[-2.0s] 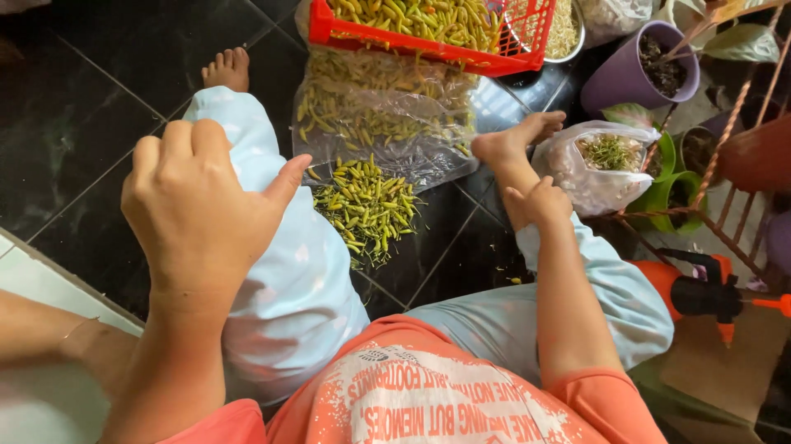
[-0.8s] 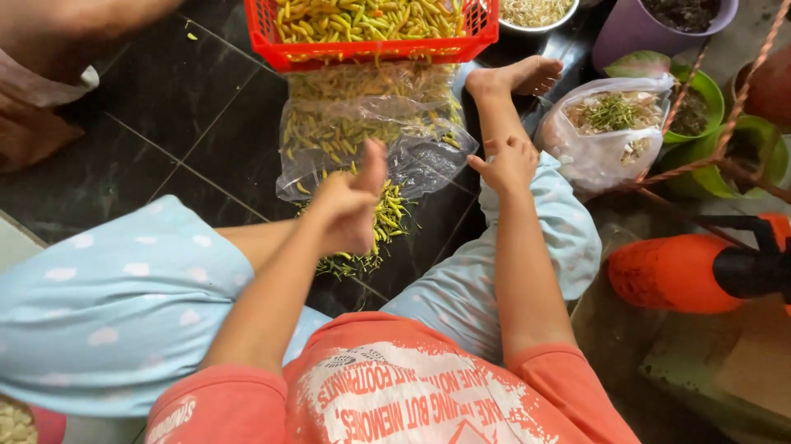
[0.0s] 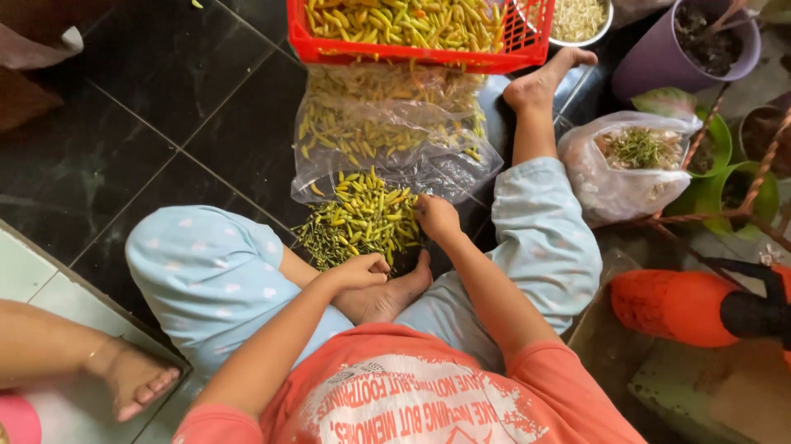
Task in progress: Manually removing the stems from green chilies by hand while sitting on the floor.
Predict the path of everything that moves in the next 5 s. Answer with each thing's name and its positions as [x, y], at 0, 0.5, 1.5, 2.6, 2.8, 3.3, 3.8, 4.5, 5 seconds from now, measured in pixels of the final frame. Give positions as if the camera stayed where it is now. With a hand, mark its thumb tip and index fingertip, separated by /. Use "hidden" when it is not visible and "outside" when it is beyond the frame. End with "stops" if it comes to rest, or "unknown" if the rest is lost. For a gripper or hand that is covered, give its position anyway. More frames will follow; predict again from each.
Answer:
handful of green chilies: hidden [359, 218] [356, 235] [358, 229] [352, 226] [368, 236] [354, 224] [364, 235] [346, 231]
left hand: [387, 277]/[388, 271] [369, 220]/[369, 209] [362, 218]/[363, 217] [364, 221]/[365, 210] [345, 202]/[359, 212] [388, 234]/[384, 230] [358, 214]/[363, 208] [367, 213]/[370, 217] [349, 212]/[349, 209]
right hand: [415, 217]/[417, 211] [383, 214]/[383, 214] [416, 234]/[420, 230] [407, 245]/[411, 239] [402, 239]/[408, 234] [382, 232]/[385, 227] [393, 227]/[392, 218] [364, 245]/[370, 245] [368, 219]/[370, 218]

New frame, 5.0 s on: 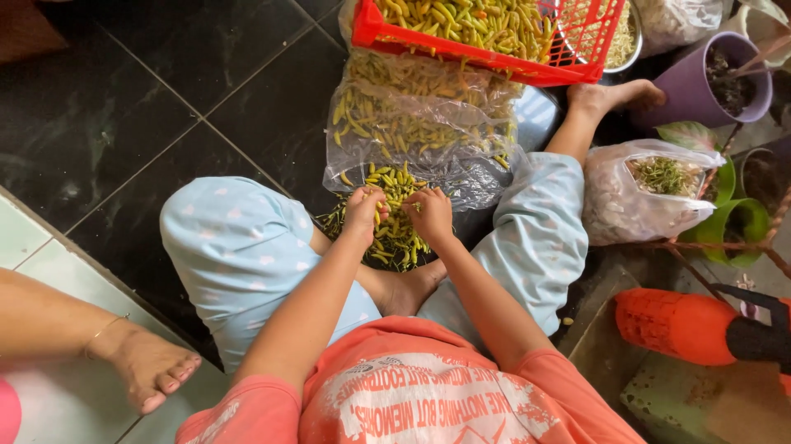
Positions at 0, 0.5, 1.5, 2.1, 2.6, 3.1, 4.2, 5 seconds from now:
handful of green chilies: [377, 215] [384, 210] [374, 206] [388, 203] [377, 204] [377, 197] [386, 206] [397, 205]
left hand: [382, 195]/[382, 193] [396, 190]/[394, 192] [373, 181]/[372, 184] [397, 186]/[399, 190] [381, 183]/[379, 184] [387, 181]/[388, 186] [397, 184]/[395, 185] [415, 207]/[414, 199]
right hand: [403, 204]/[404, 204] [404, 199]/[406, 192] [392, 192]/[401, 191] [409, 193]/[407, 191] [409, 172]/[409, 163] [394, 194]/[401, 190] [400, 186]/[402, 180] [417, 199]/[418, 202]

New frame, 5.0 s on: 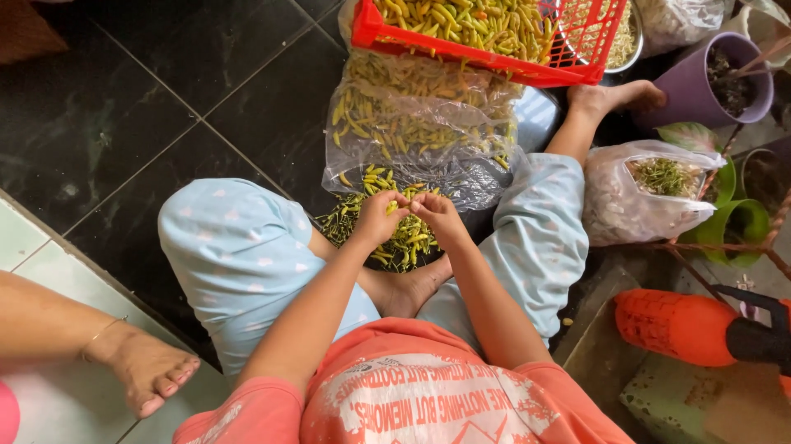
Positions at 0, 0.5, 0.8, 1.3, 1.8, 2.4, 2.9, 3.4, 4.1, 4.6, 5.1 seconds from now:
handful of green chilies: [392, 208] [381, 212] [380, 209] [385, 208] [379, 208] [386, 211] [383, 205] [377, 206] [392, 225] hidden hidden
left hand: [409, 210]/[408, 203] [383, 189]/[388, 190] [394, 195]/[388, 192] [405, 196]/[400, 197] [382, 192]/[378, 184] [402, 197]/[398, 194] [401, 196]/[398, 194] [387, 190]/[385, 186] [399, 203]/[399, 208] unknown
right hand: [411, 203]/[413, 205] [417, 231]/[422, 226] [418, 235]/[421, 226] [409, 202]/[410, 199] [394, 219]/[397, 214] [407, 203]/[410, 202] [409, 204]/[407, 209] [399, 199]/[401, 197] [432, 192]/[430, 201] [446, 195]/[446, 188] [361, 195]/[361, 182]

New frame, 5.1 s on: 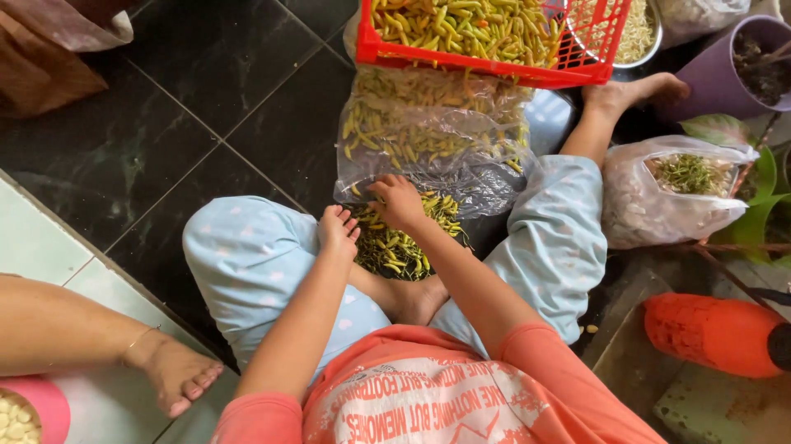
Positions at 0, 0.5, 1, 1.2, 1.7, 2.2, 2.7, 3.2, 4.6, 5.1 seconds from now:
small green chili: hidden hidden hidden hidden hidden [433, 211] [420, 217] [395, 214] hidden hidden
small green chili: hidden hidden hidden hidden hidden hidden hidden hidden [417, 211] [390, 195]
left hand: [337, 204]/[340, 206] [348, 189]/[348, 194] [338, 186]/[339, 188] [343, 189]/[346, 193] [352, 189]/[360, 194] [396, 206]/[400, 205] [419, 224]/[420, 217] [396, 206]/[404, 204] [418, 217]/[415, 211] [388, 197]/[397, 191]
right hand: [370, 203]/[370, 190] [407, 211]/[409, 211] [368, 199]/[354, 186] [383, 189]/[378, 178] [401, 213]/[404, 203] [429, 218]/[428, 206] [425, 215]/[426, 223] [419, 243]/[424, 234] [418, 208]/[420, 207] [405, 222]/[411, 217]

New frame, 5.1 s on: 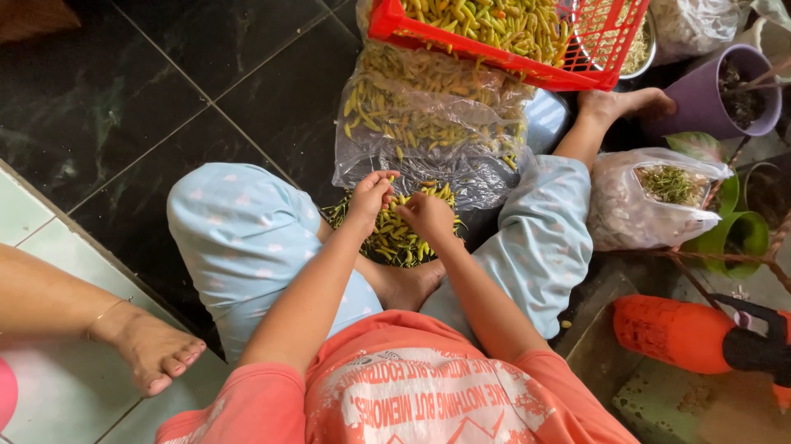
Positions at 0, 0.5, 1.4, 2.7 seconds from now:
left hand: [387, 181]/[396, 175] [410, 187]/[407, 190] [399, 180]/[393, 183] [400, 182]/[397, 180]
right hand: [402, 208]/[408, 203] [407, 189]/[412, 186] [399, 189]/[405, 194] [404, 183]/[408, 179]

